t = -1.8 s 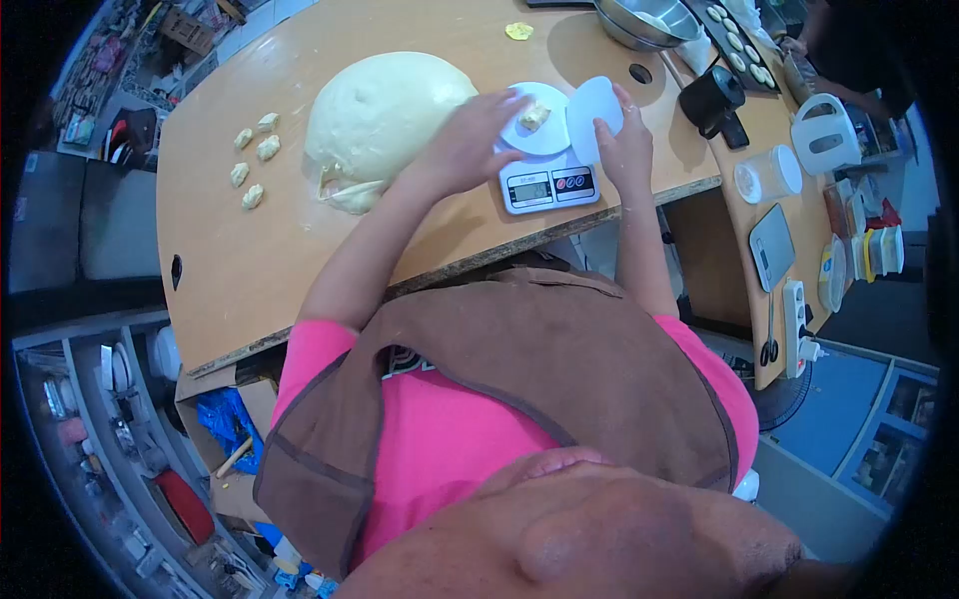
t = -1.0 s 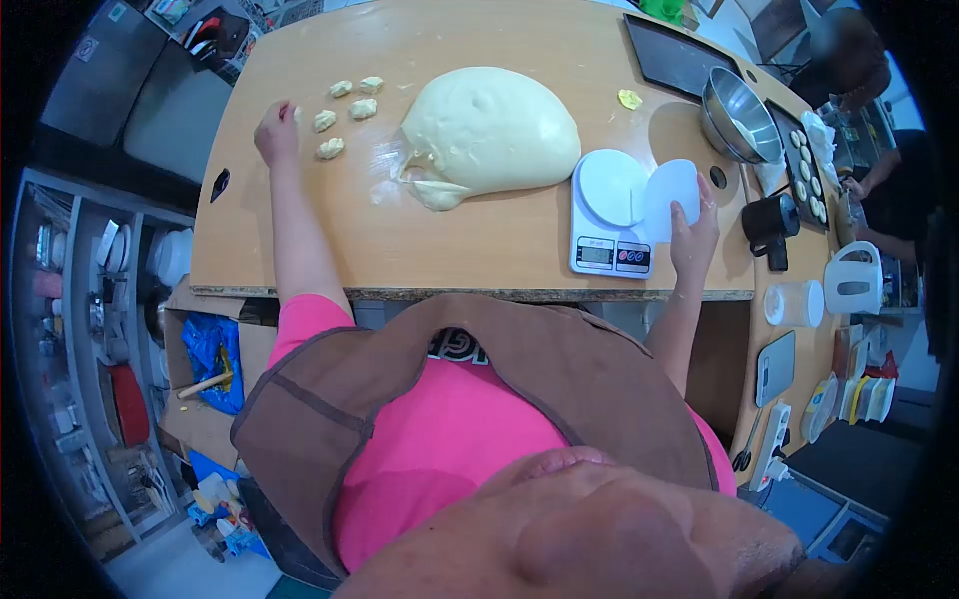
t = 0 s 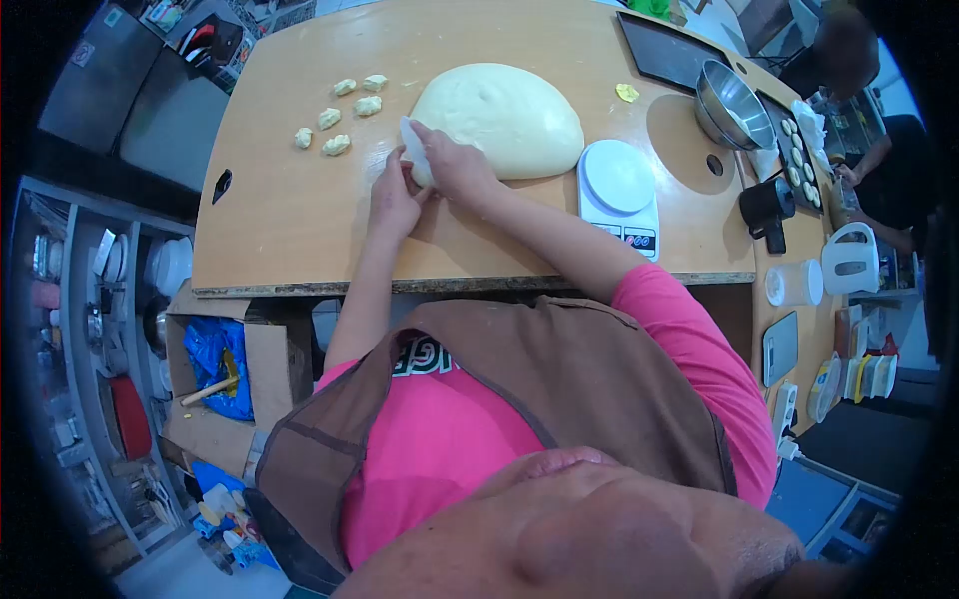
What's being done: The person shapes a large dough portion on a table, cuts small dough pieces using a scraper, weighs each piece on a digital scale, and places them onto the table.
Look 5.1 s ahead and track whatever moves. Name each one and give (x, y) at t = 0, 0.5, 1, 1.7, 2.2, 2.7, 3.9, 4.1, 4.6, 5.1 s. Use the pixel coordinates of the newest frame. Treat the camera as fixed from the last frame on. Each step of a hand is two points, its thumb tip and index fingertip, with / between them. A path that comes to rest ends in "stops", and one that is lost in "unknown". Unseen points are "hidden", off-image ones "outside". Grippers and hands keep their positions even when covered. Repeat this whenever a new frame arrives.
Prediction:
white plastic dough scraper: (415, 151) (436, 146) (434, 161) (442, 166) (418, 173) (620, 140) (710, 189) (709, 183) (690, 189) (671, 202)
small dough piece: hidden (419, 198) (441, 197) (438, 196) (436, 200) (469, 155) (638, 170) (638, 170) (638, 170) (577, 97)
left hand: (434, 186)/(405, 146) (421, 202)/(399, 175) (450, 206)/(429, 173) (449, 208)/(425, 173) (444, 207)/(419, 173) (470, 167)/(441, 130) (548, 116)/(542, 71) (504, 142)/(493, 117) (627, 185)/(634, 138) (573, 92)/(557, 37)
right hand: (431, 162)/(420, 116) (454, 154)/(435, 113) (456, 158)/(426, 130) (460, 174)/(450, 137) (436, 165)/(411, 140) (628, 145)/(651, 124) (714, 194)/(738, 183) (716, 191)/(740, 177) (696, 195)/(721, 177) (681, 207)/(698, 179)

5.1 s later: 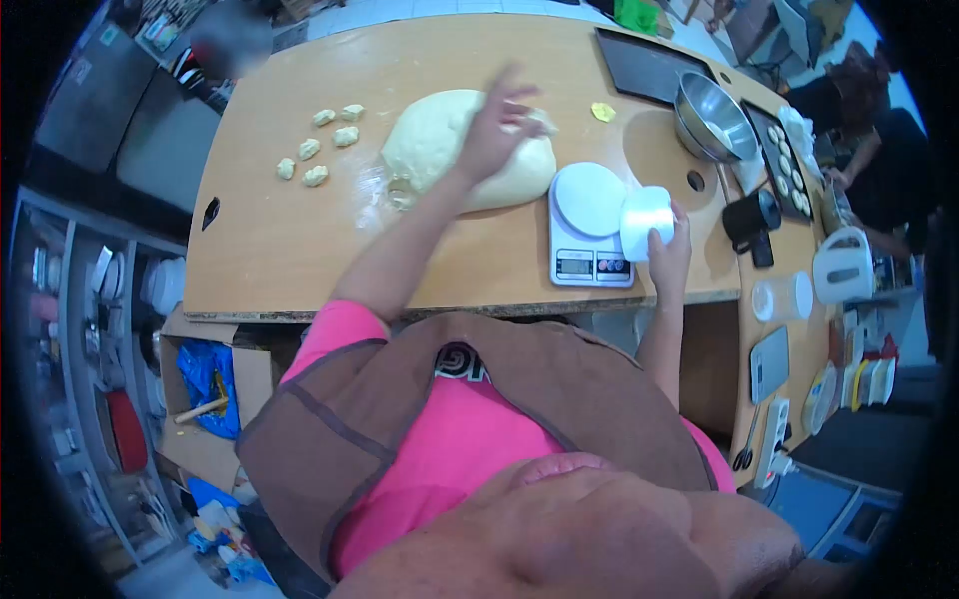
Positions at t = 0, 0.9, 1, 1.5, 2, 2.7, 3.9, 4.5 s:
white plastic dough scraper: (646, 223) (451, 147) (418, 124) (373, 136) (394, 147) (373, 145) (626, 196) (684, 225)
large dough mound: (462, 148) (462, 148) (462, 148) (468, 150) (462, 153) (458, 156) (479, 157) (479, 157)
small dough piece: (539, 123) (349, 93) stops
small dough piece: hidden hidden hidden hidden hidden hidden (479, 188) (612, 197)
left hand: (536, 118)/(518, 62) (398, 151)/(381, 125) (393, 135)/(382, 122) (387, 156)/(373, 152) (382, 172)/(364, 154) (367, 241)/(351, 224) (483, 201)/(471, 159) (583, 167)/(579, 106)
right hand: (656, 228)/(674, 198) (469, 155)/(470, 121) (435, 128)/(434, 98) (391, 139)/(386, 117) (412, 148)/(408, 128) (393, 151)/(388, 130) (627, 199)/(662, 171) (685, 225)/(711, 210)

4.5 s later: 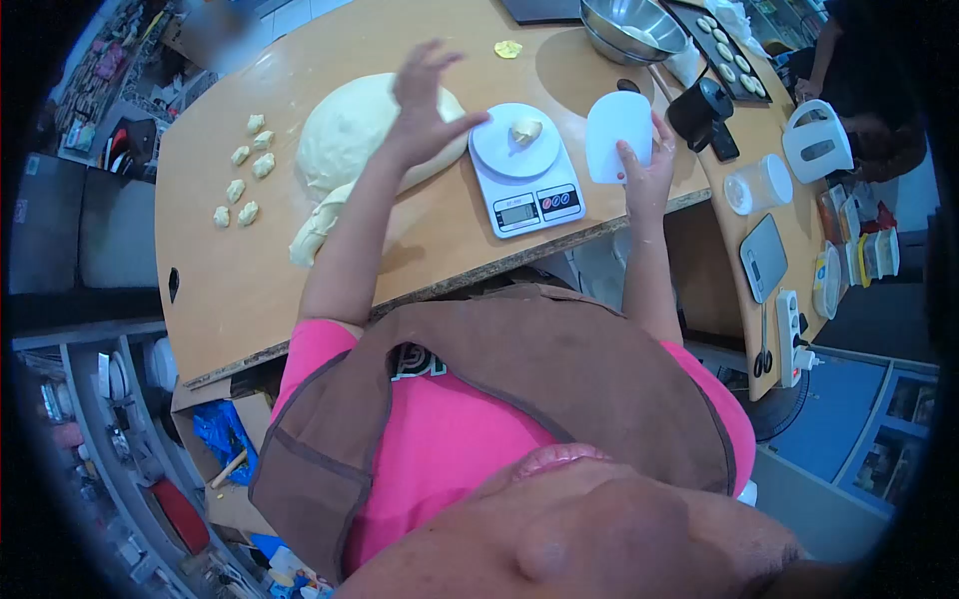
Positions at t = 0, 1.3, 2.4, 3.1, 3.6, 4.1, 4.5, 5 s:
white plastic dough scraper: (619, 136) (507, 119) (565, 116) (520, 123) (602, 108) (589, 110) (579, 127) (571, 140)
small dough piece: (526, 132) (509, 145) (520, 133) (514, 145) (514, 138) (514, 138) (514, 138) (482, 88)
left hand: (485, 112)/(459, 52) (522, 202)/(511, 142) (371, 141)/(347, 115) (529, 208)/(513, 141) (507, 224)/(497, 157) (368, 195)/(341, 179) (440, 143)/(415, 106) (498, 91)/(483, 53)
right hand: (619, 137)/(645, 113) (534, 119)/(515, 88) (580, 128)/(585, 90) (546, 126)/(528, 93) (600, 125)/(632, 105) (597, 122)/(620, 95) (591, 131)/(605, 96) (583, 140)/(593, 105)

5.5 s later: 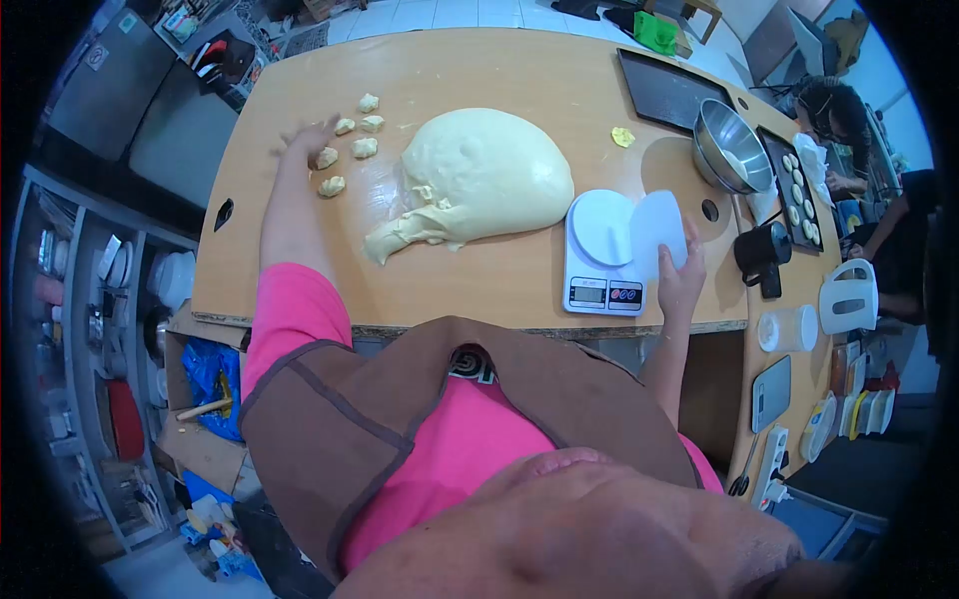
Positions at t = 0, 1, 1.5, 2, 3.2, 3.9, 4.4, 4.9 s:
white plastic dough scraper: (656, 234) (601, 230) (568, 228) (692, 253) (694, 232) (411, 245) (383, 230) (380, 235)
small dough piece: hidden hidden (477, 227) (617, 222) stops
left hand: (335, 123)/(317, 116) (377, 253)/(365, 232) (474, 236)/(479, 207) (624, 214)/(621, 202) (460, 149)/(441, 120) (394, 249)/(384, 234) (386, 252)/(384, 246) (386, 252)/(389, 246)
right hand: (665, 241)/(687, 212) (371, 237)/(350, 188) (572, 243)/(596, 193) (693, 257)/(728, 236) (691, 240)/(721, 217) (436, 254)/(408, 211) (409, 240)/(385, 200) (405, 241)/(378, 209)

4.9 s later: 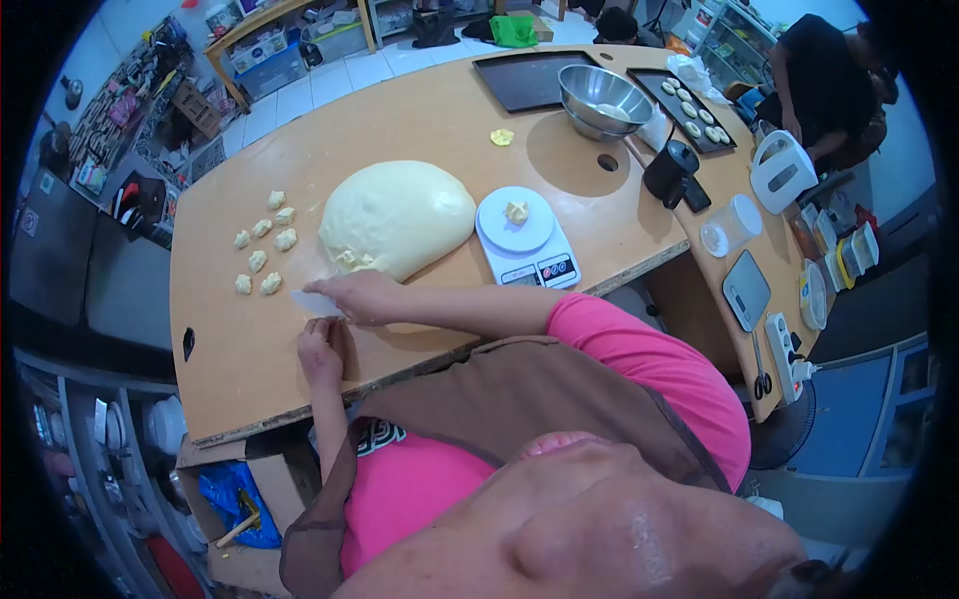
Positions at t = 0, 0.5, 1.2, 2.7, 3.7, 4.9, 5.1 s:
white plastic dough scraper: (321, 305) (318, 305) (319, 305) (591, 188) (584, 186) (521, 184) (391, 249)
small dough piece: (515, 213) (515, 213) (515, 213) (515, 213) (516, 213) (247, 271) (219, 279)
left hand: (334, 321)/(334, 315) (336, 323)/(335, 316) (335, 323)/(335, 316) (484, 214)/(473, 154) (515, 228)/(511, 194) (244, 282)/(223, 272) (315, 292)/(289, 264)
right hand: (344, 303)/(311, 284) (342, 304)/(310, 283) (338, 302)/(308, 283) (593, 199)/(610, 164) (587, 196)/(606, 161) (527, 193)/(536, 159) (401, 255)/(395, 213)

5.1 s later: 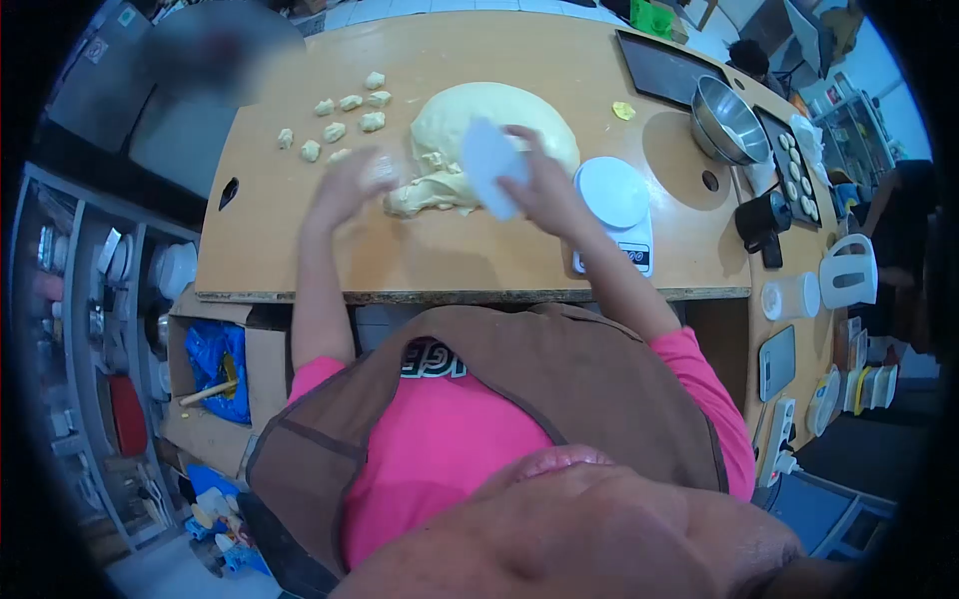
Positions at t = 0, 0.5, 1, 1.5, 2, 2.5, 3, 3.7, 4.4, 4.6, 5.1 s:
white plastic dough scraper: (493, 168) (386, 174) (630, 164) (694, 191) (669, 186) (627, 184) (623, 187) (696, 189) (660, 199) (661, 200) (447, 170)
small dough piece: hidden (391, 202) (537, 177) (622, 192) (622, 192) (614, 203) (618, 204) (619, 192) (630, 185) (539, 178) (304, 193)
left hand: (388, 182)/(371, 144) (400, 211)/(386, 188) (536, 180)/(538, 131) (618, 150)/(630, 118) (592, 151)/(601, 129) (607, 258)/(616, 202) (609, 255)/(617, 202) (441, 194)/(425, 179) (627, 193)/(641, 176) (497, 109)/(511, 95) (393, 198)/(365, 151)
right hand: (502, 177)/(512, 134) (406, 188)/(393, 142) (630, 176)/(661, 140) (692, 199)/(723, 180) (669, 199)/(696, 168) (641, 194)/(646, 158) (626, 208)/(632, 176) (695, 195)/(729, 184) (667, 209)/(688, 179) (667, 204)/(688, 174) (457, 175)/(461, 133)

